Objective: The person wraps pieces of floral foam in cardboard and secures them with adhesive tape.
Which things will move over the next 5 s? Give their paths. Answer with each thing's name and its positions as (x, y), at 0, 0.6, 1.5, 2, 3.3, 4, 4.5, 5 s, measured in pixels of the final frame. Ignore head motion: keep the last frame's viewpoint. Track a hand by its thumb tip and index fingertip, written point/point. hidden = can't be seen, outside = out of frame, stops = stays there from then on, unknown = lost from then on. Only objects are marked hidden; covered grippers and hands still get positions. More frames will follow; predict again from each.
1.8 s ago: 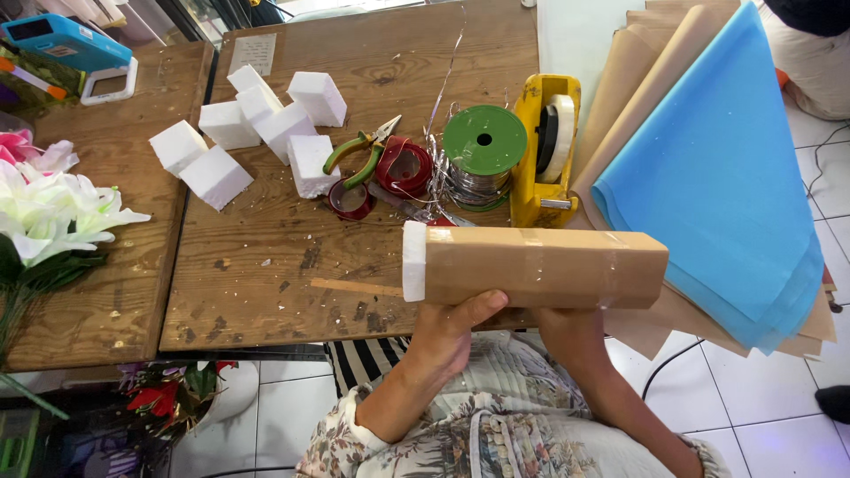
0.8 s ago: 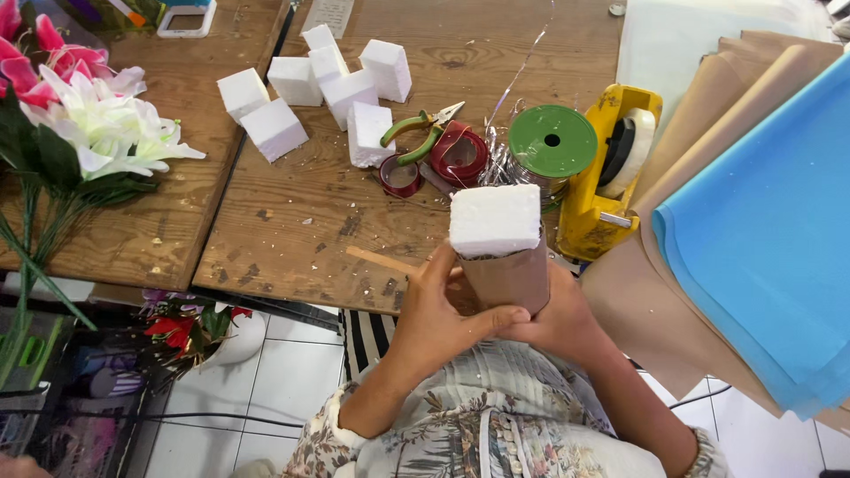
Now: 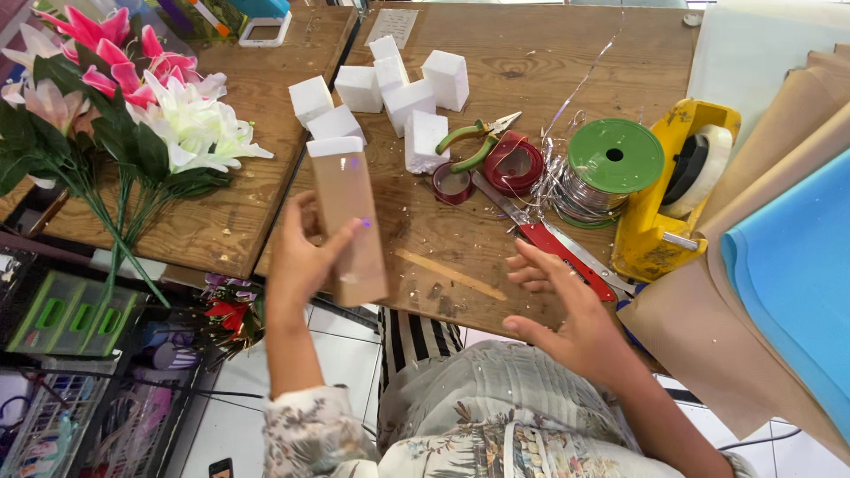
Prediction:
taped cardboard sleeve with foam: (347, 220) (309, 215) stops
red utility knife: (547, 242) (536, 233) (694, 262) (686, 266) (548, 216) (548, 233) stops
small red ribbon roll: (452, 183) (452, 183) (524, 130) (532, 148) (565, 96) stops
large red ribbon roll: (513, 165) (513, 165) (530, 172) (535, 168) (552, 118) stops
white foam block: (426, 141) (426, 141) (426, 141) (426, 141) (426, 214) (492, 247) (499, 243) (499, 243)
stack of blue and brown wrapping paper: (777, 266) (777, 266) (777, 266) (777, 266) (777, 266) outside outside outside
notched brown cardboard sheet: hidden hidden hidden hidden hidden (791, 246) (841, 219) (849, 203)
left hand: (360, 229)/(318, 196) (428, 211)/(440, 200) (515, 168)/(524, 147) (537, 196)/(530, 165) (437, 216)/(405, 178) (501, 235)/(494, 212) (807, 290)/(785, 240) (825, 207)/(797, 174)
right hand: (504, 323)/(518, 243) (550, 279)/(552, 246) (737, 312)/(720, 271) (731, 315)/(711, 278) (551, 287)/(545, 250) outside outside outside

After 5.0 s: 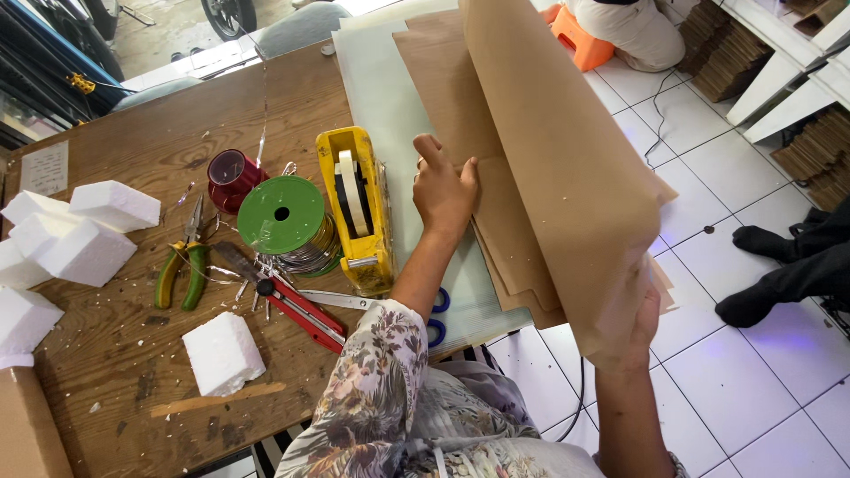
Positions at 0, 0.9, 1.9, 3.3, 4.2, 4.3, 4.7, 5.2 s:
red utility knife: (283, 299) (283, 299) (283, 299) (283, 299) (263, 289) (257, 300) (196, 355) (377, 134)
white foam block: (223, 353) (223, 353) (223, 353) (223, 353) (223, 353) (223, 353) (208, 371) (364, 159)
stack of blue and brown wrapping paper: (571, 179) (544, 193) (498, 225) (449, 205) (281, 303) stops
notched brown cardboard sheet: (471, 159) (344, 181) (79, 373) (50, 394) outside outside outside (130, 381)
left hand: (473, 162)/(439, 150) (256, 86)/(200, 65) (10, 448)/(8, 417) outside outside outside outside (95, 438)/(64, 417)
right hand: (637, 265)/(630, 259) (582, 265)/(579, 258) (465, 355)/(446, 300) (448, 281)/(423, 230) (302, 310)/(268, 287) (291, 318)/(273, 284) (217, 412)/(192, 324) (367, 178)/(400, 103)

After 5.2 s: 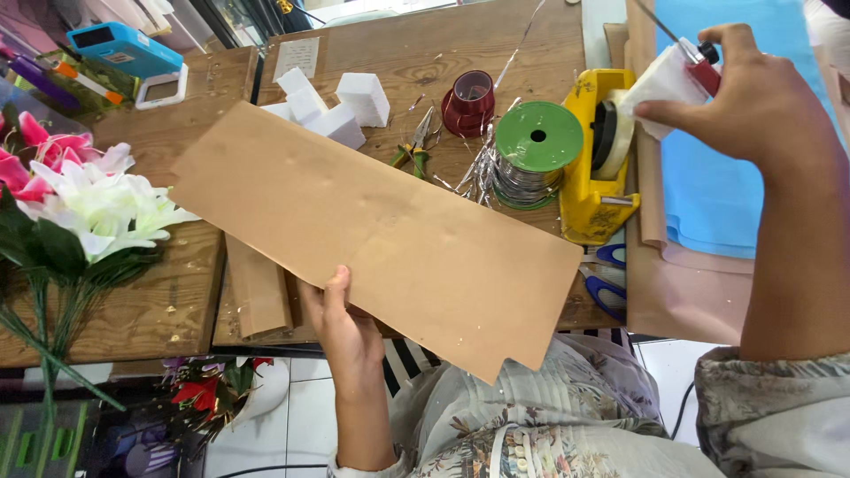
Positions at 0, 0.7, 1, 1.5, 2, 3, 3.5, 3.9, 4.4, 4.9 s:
red utility knife: (699, 64) (761, 141) (760, 191) stops
white foam block: (664, 90) (729, 140) (725, 164) stops
notched brown cardboard sheet: (379, 236) (392, 213) (341, 208) (394, 200) (423, 200) (469, 159) (469, 161) (461, 174) (473, 186) (487, 216)
blue-handled scissors: (598, 272) (598, 272) (598, 272) (587, 268) (580, 297) (515, 292) (509, 297) (510, 308) (523, 297) (521, 306)
left hand: (343, 272)/(317, 249) (367, 263)/(341, 257) (375, 255)/(367, 259) (387, 249)/(371, 239) (376, 249)/(384, 248) (449, 247)/(452, 248) (454, 252)/(456, 256) (459, 259)/(458, 271) (461, 268)/(458, 255) (473, 286)/(473, 277)
right hand: (642, 114)/(709, 43) (751, 141)/(789, 100) (774, 183)/(769, 150) (601, 293)/(580, 265) (592, 311)/(594, 283) (524, 321)/(494, 294) (506, 331)/(494, 303) (499, 337)/(500, 329) (519, 330)/(509, 336) (503, 335)/(520, 352)

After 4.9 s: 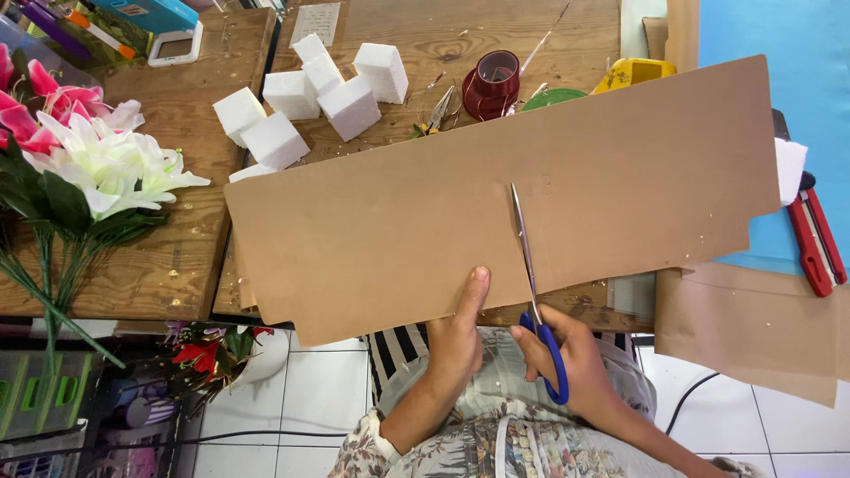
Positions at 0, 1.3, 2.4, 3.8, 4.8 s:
white foam block: (789, 170) (789, 170) (789, 170) (789, 170) (770, 117)
notched brown cardboard sheet: (505, 206) (413, 257) (370, 264) (405, 241) (425, 235)
brown cardboard offcut: hidden (667, 222) (654, 225) (681, 274) (681, 274)
blue-handled scissors: (534, 303) (550, 280) (537, 289) (828, 234) (724, 199)
left hand: (484, 277)/(484, 267) (500, 306)/(499, 296) (452, 290)/(452, 279) (472, 287)/(476, 277) (476, 298)/(467, 270)
right hand: (510, 330)/(527, 348) (529, 312)/(530, 332) (519, 313)/(534, 360) (774, 278)/(804, 264) (737, 160)/(769, 110)

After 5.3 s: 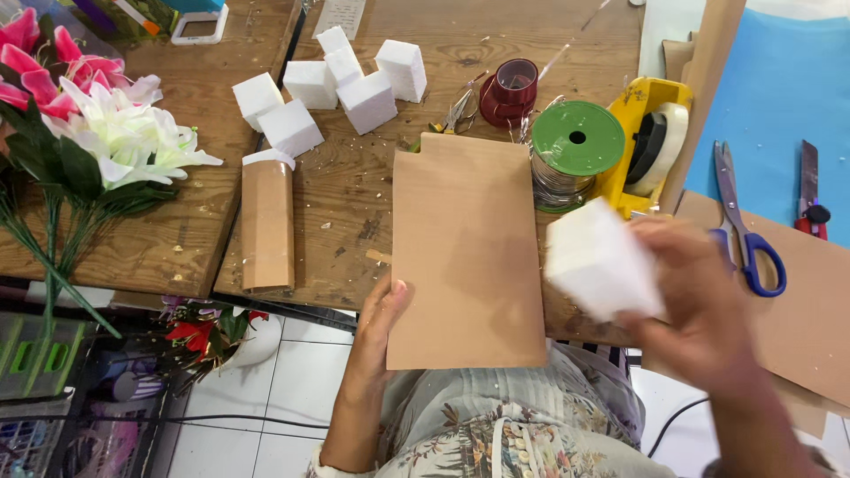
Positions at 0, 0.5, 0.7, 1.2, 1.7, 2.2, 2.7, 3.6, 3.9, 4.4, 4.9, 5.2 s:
white foam block: (604, 263) (403, 278) (396, 278) (383, 276) (396, 265) (371, 273) (357, 279) (337, 288) (324, 266) (345, 263) (311, 251) (345, 238)
notched brown cardboard sheet: (466, 252) (426, 231) (430, 223) (423, 236) (429, 240) (420, 215) (430, 208) (447, 204) (427, 190) (455, 191) (413, 175) (442, 161)
left hand: (402, 284)/(417, 268) (345, 332)/(384, 257) (363, 354)/(398, 260) (436, 337)/(403, 247) (443, 304)/(406, 242) (426, 321)/(397, 242) (425, 285)/(396, 267) (370, 275)/(359, 255) (326, 268)/(324, 252) (359, 265)/(351, 262) (285, 264)/(293, 234) (333, 250)/(326, 224)
right hand: (624, 317)/(643, 240) (432, 316)/(422, 267) (433, 318)/(429, 269) (440, 317)/(437, 274) (437, 308)/(436, 266) (423, 355)/(397, 271) (418, 321)/(406, 283) (394, 337)/(383, 259) (392, 350)/(395, 290) (421, 310)/(420, 311) (436, 320)/(442, 303) (472, 285)/(476, 297)

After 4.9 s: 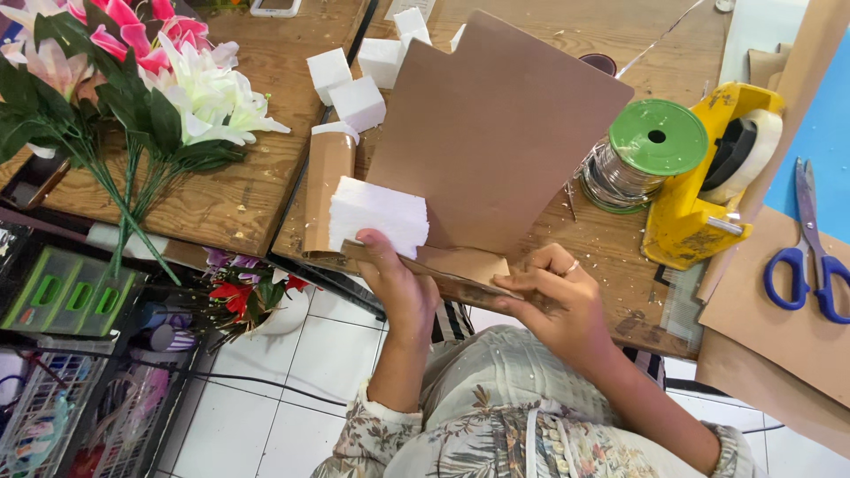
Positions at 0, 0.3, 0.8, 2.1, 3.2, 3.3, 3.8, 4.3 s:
white foam block: (379, 218) (411, 209) (488, 222) (571, 224) (627, 289) (624, 282) (591, 227) (622, 274)
notched brown cardboard sheet: (489, 153) (519, 143) (632, 162) (615, 296) (652, 316) (646, 311) (571, 301) (571, 322)
left hand: (357, 226)/(361, 200) (402, 218)/(391, 195) (480, 235)/(469, 213) (589, 260)/(538, 216) (651, 408)/(596, 248) (644, 391)/(587, 236) (544, 270)/(534, 238) (563, 287)/(523, 279)
right hand: (493, 299)/(501, 283) (532, 270)/(534, 282) (520, 293)/(523, 272) (688, 260)/(605, 206) (722, 327)/(642, 242) (726, 316)/(642, 233) (569, 310)/(583, 235) (587, 363)/(550, 283)

